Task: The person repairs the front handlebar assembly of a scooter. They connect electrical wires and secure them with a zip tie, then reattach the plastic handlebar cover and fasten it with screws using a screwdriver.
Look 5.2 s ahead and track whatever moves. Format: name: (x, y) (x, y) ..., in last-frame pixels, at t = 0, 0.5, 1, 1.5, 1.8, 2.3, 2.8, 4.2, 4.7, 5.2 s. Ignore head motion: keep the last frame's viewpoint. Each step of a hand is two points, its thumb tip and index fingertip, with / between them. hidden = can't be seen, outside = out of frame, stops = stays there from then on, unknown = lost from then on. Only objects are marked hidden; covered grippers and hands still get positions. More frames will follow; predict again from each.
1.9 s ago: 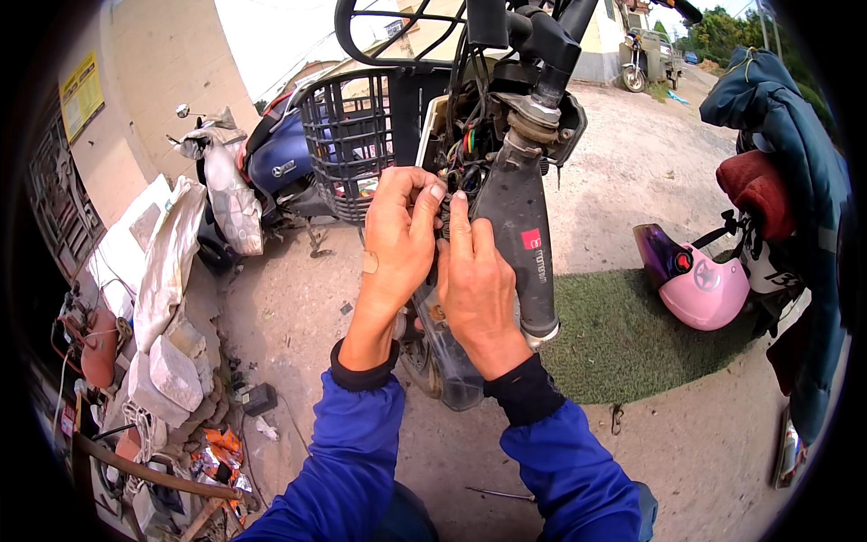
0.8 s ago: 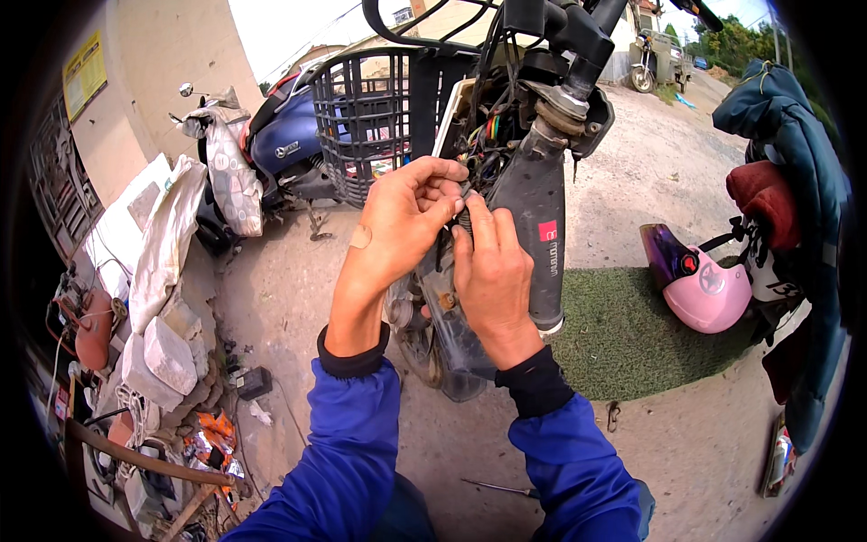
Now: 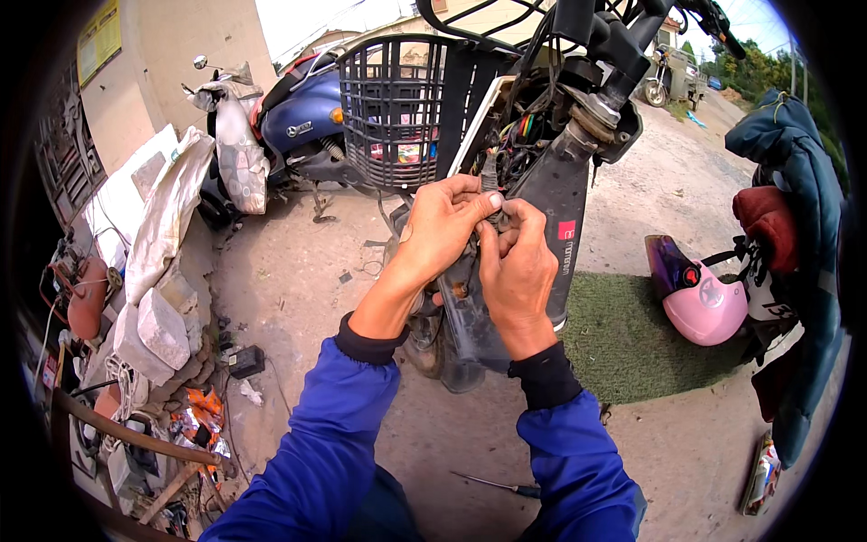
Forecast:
ribbed wiring harness: (494, 206) (493, 209) (491, 195) (491, 197) (495, 196) (493, 196) (490, 199) (482, 160) hidden hidden
left hand: (494, 195)/(489, 188) (499, 195)/(488, 181) (495, 211)/(494, 209) (485, 198)/(482, 197) (486, 212)/(487, 212) (485, 223)/(476, 196) (471, 193)/(470, 186) (479, 134)/(489, 117) (496, 137)/(509, 124) (494, 133)/(509, 124)
right hand: (481, 225)/(509, 200) (484, 248)/(512, 206) (487, 243)/(509, 193) (486, 242)/(504, 206) (486, 241)/(508, 202) (488, 240)/(512, 206) (481, 244)/(505, 213) (476, 246)/(489, 177) (480, 251)/(498, 164) (468, 222)/(497, 159)

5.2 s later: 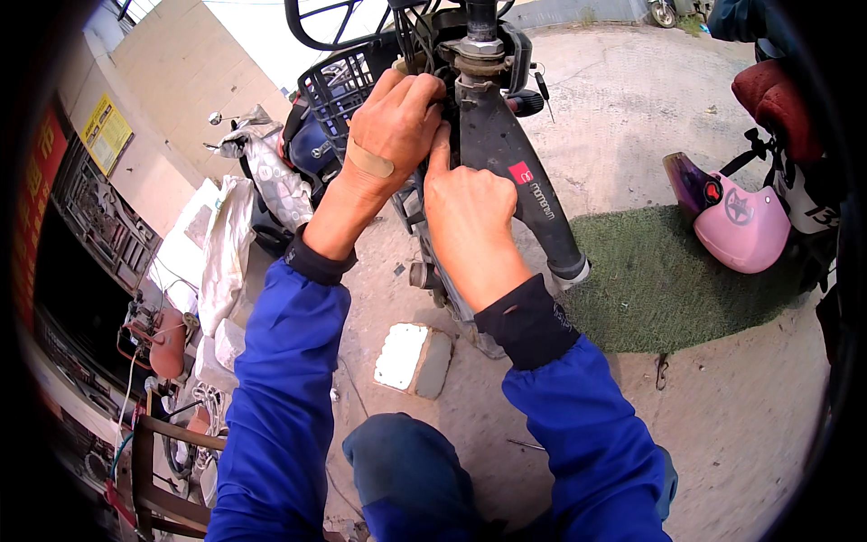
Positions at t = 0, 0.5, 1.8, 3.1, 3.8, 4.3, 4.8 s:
left hand: (436, 104)/(441, 92) (436, 104)/(429, 88) (439, 102)/(421, 97) (460, 110)/(436, 89) (447, 91)/(411, 87) (442, 96)/(408, 81) (440, 99)/(405, 71)
right hand: (448, 190)/(456, 124) (432, 183)/(460, 112) (424, 182)/(462, 115) (414, 164)/(465, 113) (415, 174)/(466, 118) (405, 162)/(457, 117) (406, 163)/(449, 112)

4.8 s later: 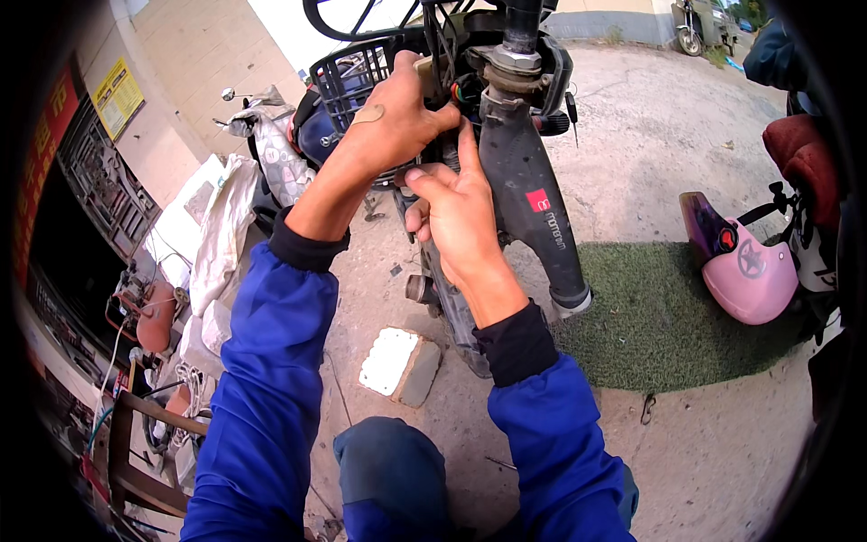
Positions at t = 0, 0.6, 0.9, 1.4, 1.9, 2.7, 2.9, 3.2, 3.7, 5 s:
left hand: (456, 109)/(422, 74) (453, 109)/(434, 77) (452, 110)/(433, 85) (440, 145)/(436, 141) (443, 164)/(454, 140) (454, 145)/(462, 155) (453, 144)/(460, 154) (449, 147)/(445, 142) (436, 143)/(440, 132) (451, 117)/(445, 106)
right hand: (412, 175)/(464, 124) (422, 177)/(467, 125) (415, 176)/(461, 130) (424, 187)/(470, 138) (423, 182)/(462, 136) (433, 210)/(460, 131) (433, 209)/(457, 131) (439, 208)/(459, 133) (458, 188)/(471, 113) (454, 180)/(465, 125)

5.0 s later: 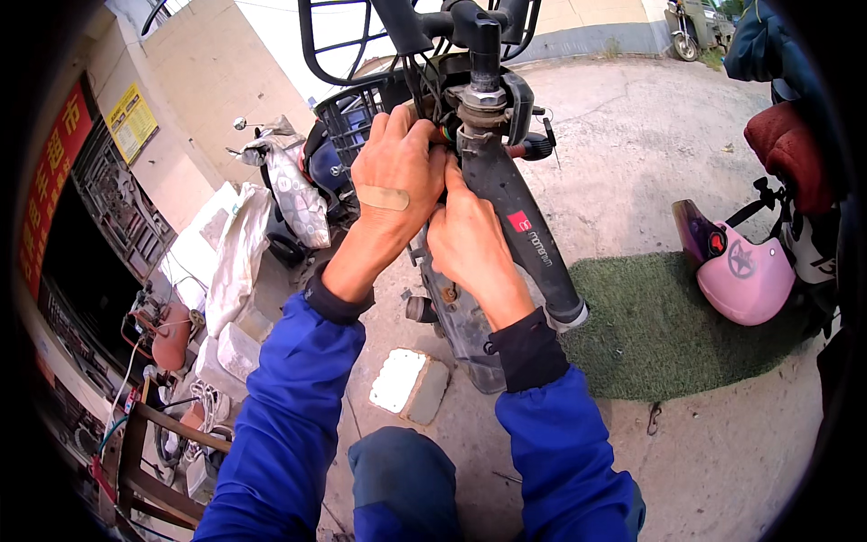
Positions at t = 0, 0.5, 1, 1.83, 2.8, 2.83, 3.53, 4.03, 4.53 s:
left hand: (438, 149)/(432, 139) (435, 151)/(431, 140) (434, 154)/(429, 141) (424, 162)/(435, 147) (437, 174)/(439, 153) (437, 177)/(437, 155) (465, 224)/(455, 190) (473, 215)/(461, 188) (478, 201)/(451, 172)
right hand: (444, 207)/(452, 155) (437, 205)/(452, 154) (424, 223)/(451, 164) (409, 209)/(447, 150) (471, 209)/(472, 205) (471, 211)/(473, 207) (474, 252)/(496, 247) (494, 238)/(523, 244) (504, 194)/(561, 143)

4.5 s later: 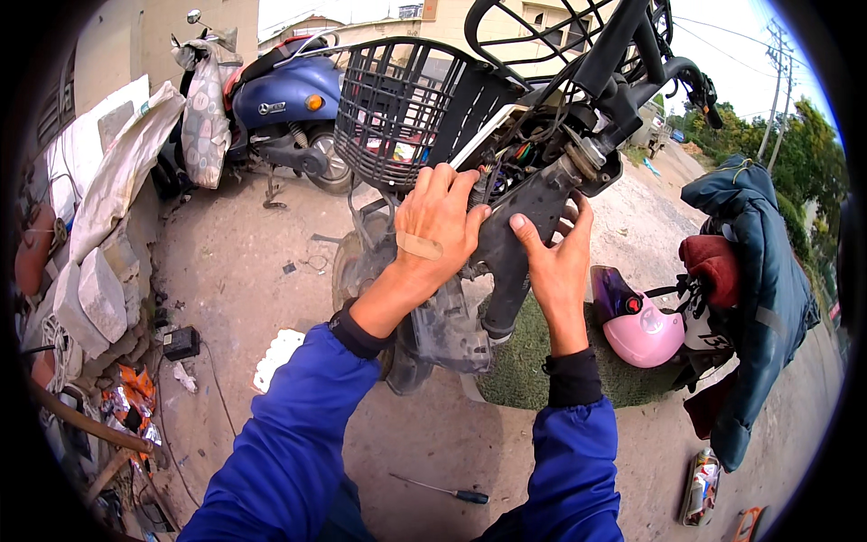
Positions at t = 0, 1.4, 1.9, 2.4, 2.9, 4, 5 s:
ribbed wiring harness: hidden (473, 231) (473, 231) (473, 231) (473, 231) (478, 226) (486, 261)
scooter steering assembly with black basket: (400, 114) (380, 137) (349, 125) (329, 136) stops
left hand: (481, 213)/(471, 176) (377, 180)/(342, 111) (355, 219)/(301, 151) (351, 242)/(282, 180) (335, 229)/(277, 170) (460, 213)/(430, 147) (500, 148)/(511, 121)
right hand: (513, 218)/(567, 197) (534, 211)/(582, 192) (519, 214)/(577, 193) (498, 210)/(573, 185) (457, 232)/(582, 184) (468, 232)/(562, 183) (491, 218)/(561, 174)

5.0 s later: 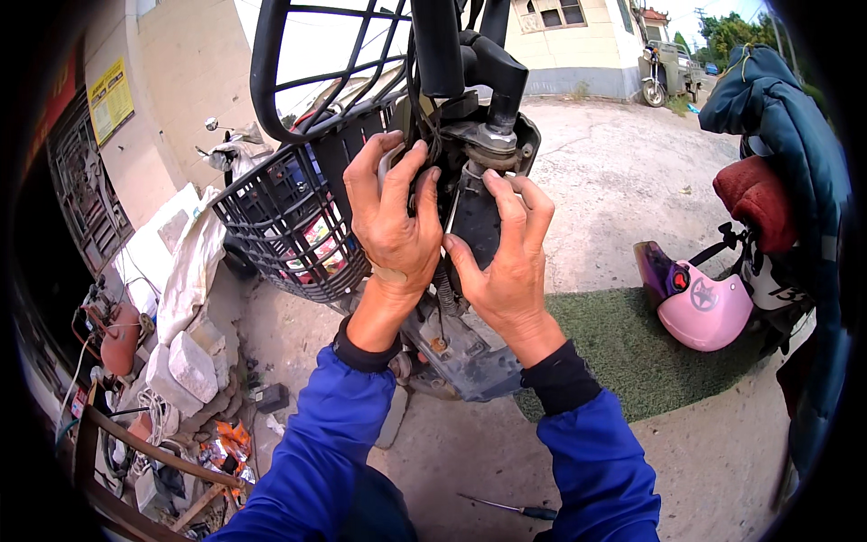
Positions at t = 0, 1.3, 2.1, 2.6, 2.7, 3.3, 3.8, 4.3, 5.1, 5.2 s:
dusty gray plastic cover: (461, 352) (461, 352) (461, 352) (461, 352) (461, 352) (461, 352) (461, 352) (478, 355) (455, 380) (454, 379)
left hand: (431, 171)/(420, 144) (440, 153)/(432, 116) (440, 146)/(430, 123) (439, 149)/(421, 117) (446, 150)/(427, 116) (457, 178)/(443, 144) (423, 214)/(423, 158) (456, 376)/(461, 369) (417, 369)/(426, 362) (404, 366)/(414, 358)
right hand: (455, 238)/(490, 171) (518, 170)/(546, 141) (505, 111)/(482, 100) (472, 121)/(474, 107) (471, 118)/(475, 108) (469, 137)/(501, 110) (491, 262)/(507, 221) (488, 292)/(498, 286) (521, 338)/(495, 318) (518, 338)/(491, 314)

